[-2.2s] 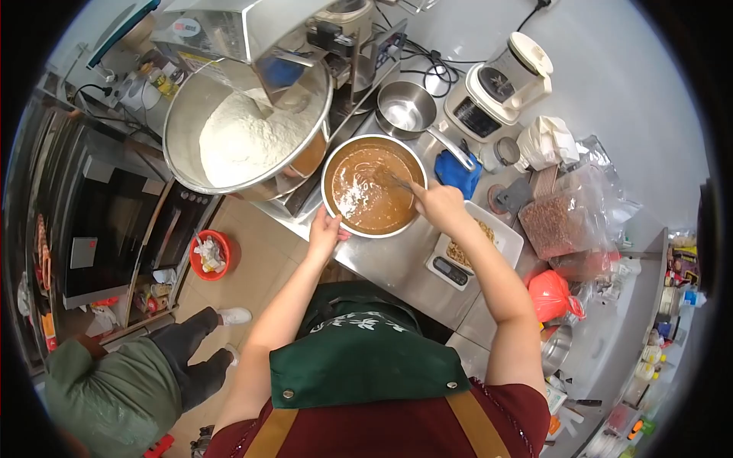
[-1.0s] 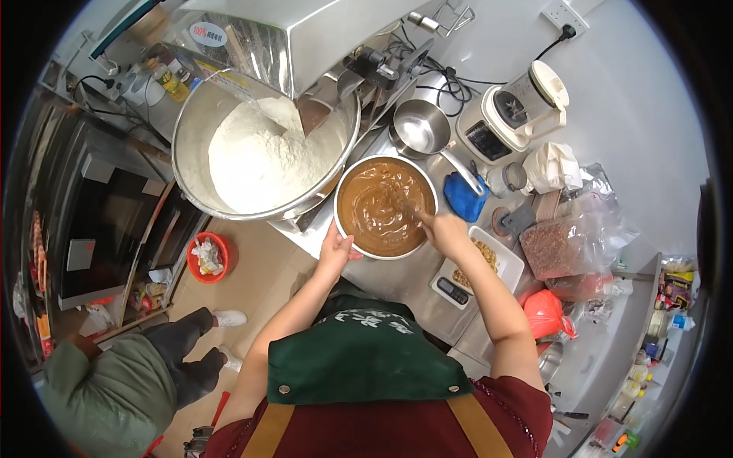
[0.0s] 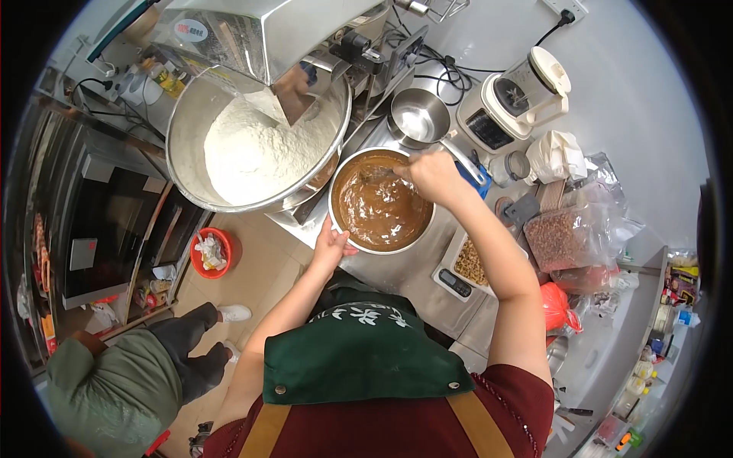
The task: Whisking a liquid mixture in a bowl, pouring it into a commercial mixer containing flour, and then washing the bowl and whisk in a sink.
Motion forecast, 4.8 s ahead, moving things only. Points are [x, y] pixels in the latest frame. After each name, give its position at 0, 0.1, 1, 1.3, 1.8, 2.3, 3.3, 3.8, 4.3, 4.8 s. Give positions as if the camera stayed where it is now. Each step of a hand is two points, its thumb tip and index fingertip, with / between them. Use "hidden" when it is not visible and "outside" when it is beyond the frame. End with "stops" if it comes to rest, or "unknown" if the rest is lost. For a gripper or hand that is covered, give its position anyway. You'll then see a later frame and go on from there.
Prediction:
metal wire whisk: [389, 173] [392, 156] [403, 161] [408, 155] [373, 189] [372, 178] [430, 164] [438, 192] [431, 222] [406, 222]
left hand: [346, 234]/[334, 213] [347, 233]/[335, 212] [349, 231]/[333, 209] [348, 234]/[331, 213] [344, 234]/[334, 214] [346, 236]/[337, 216] [326, 250]/[322, 234] [325, 248]/[324, 235] [333, 244]/[329, 228] [346, 232]/[333, 210]
right hand: [410, 177]/[402, 172] [413, 157]/[409, 156] [421, 161]/[417, 159] [429, 158]/[427, 155] [394, 197]/[395, 196] [387, 182]/[389, 180] [446, 156]/[448, 153] [458, 189]/[460, 186] [454, 223]/[452, 223] [415, 227]/[416, 224]

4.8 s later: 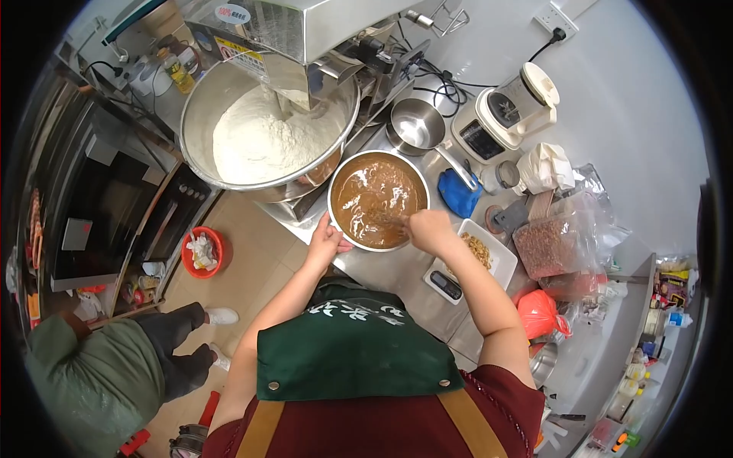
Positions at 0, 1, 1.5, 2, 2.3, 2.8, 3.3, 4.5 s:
metal wire whisk: [400, 223] [384, 224] [406, 236] [393, 234] [409, 220] [381, 227] [390, 202] [392, 192]
right hand: [408, 228]/[410, 226] [394, 230]/[391, 227] [421, 247]/[415, 238] [409, 241]/[403, 233] [423, 232]/[415, 221] [398, 231]/[394, 226] [406, 213]/[404, 211] [404, 202]/[399, 190]

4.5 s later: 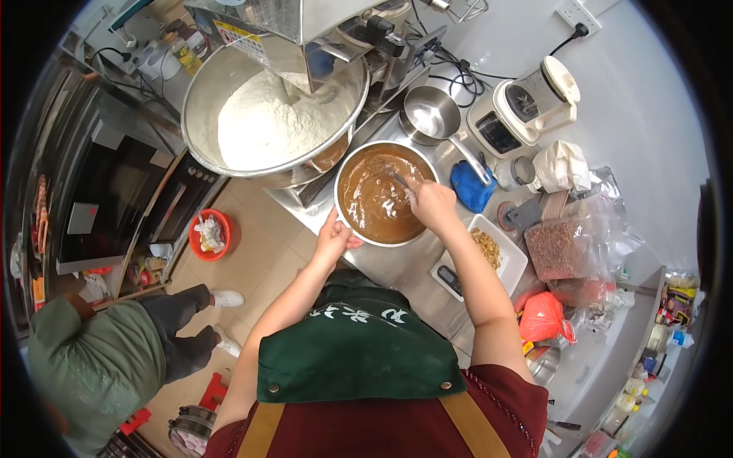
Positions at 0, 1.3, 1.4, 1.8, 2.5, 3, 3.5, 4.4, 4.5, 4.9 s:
metal wire whisk: [402, 182] [384, 202] [376, 193] [384, 221] [410, 216] [387, 200] [410, 209] [399, 199] [409, 214] [425, 210]
right hand: [413, 193]/[409, 180] [398, 213]/[389, 198] [391, 212]/[383, 192] [401, 237]/[395, 224] [420, 226]/[415, 216] [402, 213]/[395, 206] [421, 216]/[414, 209] [411, 211]/[405, 203] [419, 219]/[413, 209] [434, 221]/[425, 211]

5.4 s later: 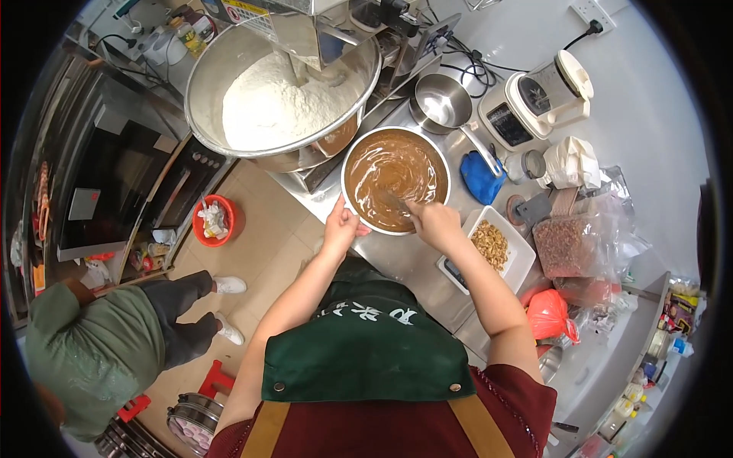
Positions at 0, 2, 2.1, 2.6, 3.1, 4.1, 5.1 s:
metal wire whisk: [401, 204] [408, 191] [428, 184] [398, 199] [407, 182] [398, 195] [403, 201]
right hand: [419, 216]/[410, 207] [420, 200]/[410, 193] [441, 196]/[437, 193] [422, 213]/[417, 209] [423, 194]/[416, 187] [413, 208]/[411, 202] [419, 209]/[417, 206]

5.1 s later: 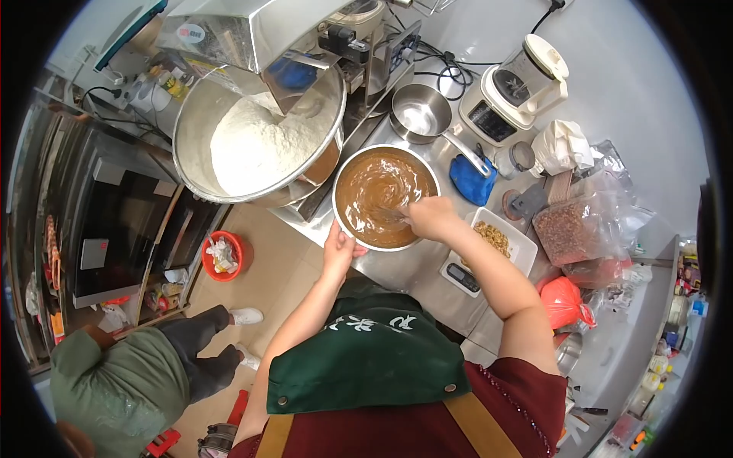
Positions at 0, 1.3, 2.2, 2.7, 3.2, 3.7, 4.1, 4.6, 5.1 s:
metal wire whisk: [397, 215] [430, 204] [394, 210] [414, 203] [393, 210] [409, 192] [412, 172] [400, 205] [431, 195]
right hand: [414, 221]/[412, 219] [447, 210]/[439, 203] [412, 216]/[406, 211] [428, 214]/[426, 211] [404, 215]/[404, 212] [420, 200]/[418, 197] [428, 180]/[423, 176] [421, 212]/[407, 204] [453, 200]/[453, 200]

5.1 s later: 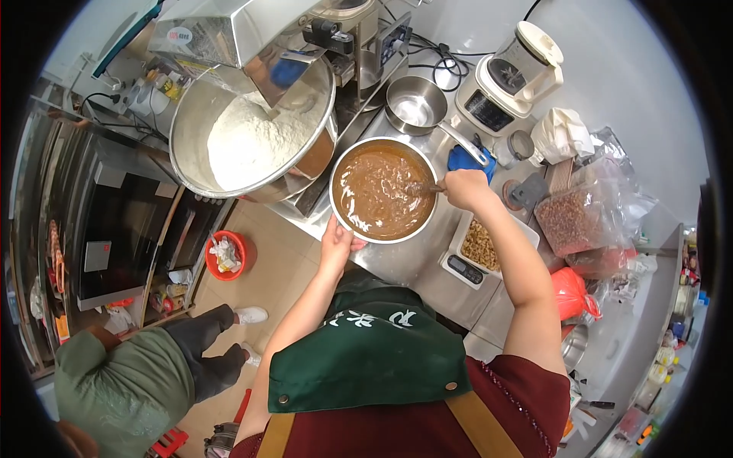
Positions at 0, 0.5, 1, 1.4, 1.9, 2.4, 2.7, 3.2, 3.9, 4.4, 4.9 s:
round metal bowl of brown mixture: [384, 189] [383, 189] [384, 190] [383, 189] [382, 189] [382, 189] [383, 189] [383, 190] [380, 218] [363, 272] [275, 237]
metal wire whisk: [428, 188] [401, 176] [397, 203] [426, 204] [407, 199] [407, 187] [408, 191] [415, 177] [411, 190] [407, 221] [339, 161]
left hand: [351, 231]/[338, 210] [352, 229]/[339, 209] [352, 228]/[337, 210] [351, 229]/[336, 210] [352, 229]/[338, 210] [351, 231]/[339, 210] [351, 230]/[337, 210] [339, 212]/[332, 200] [331, 243]/[320, 226] [288, 305]/[275, 277] [194, 250]/[195, 218]
right hand: [451, 192]/[451, 192] [413, 181]/[410, 177] [408, 205]/[399, 200] [451, 202]/[441, 203] [428, 205]/[419, 202] [428, 196]/[421, 193] [422, 201]/[420, 195] [428, 184]/[435, 187] [437, 207]/[438, 199] [457, 251]/[442, 217] [424, 225]/[403, 180]

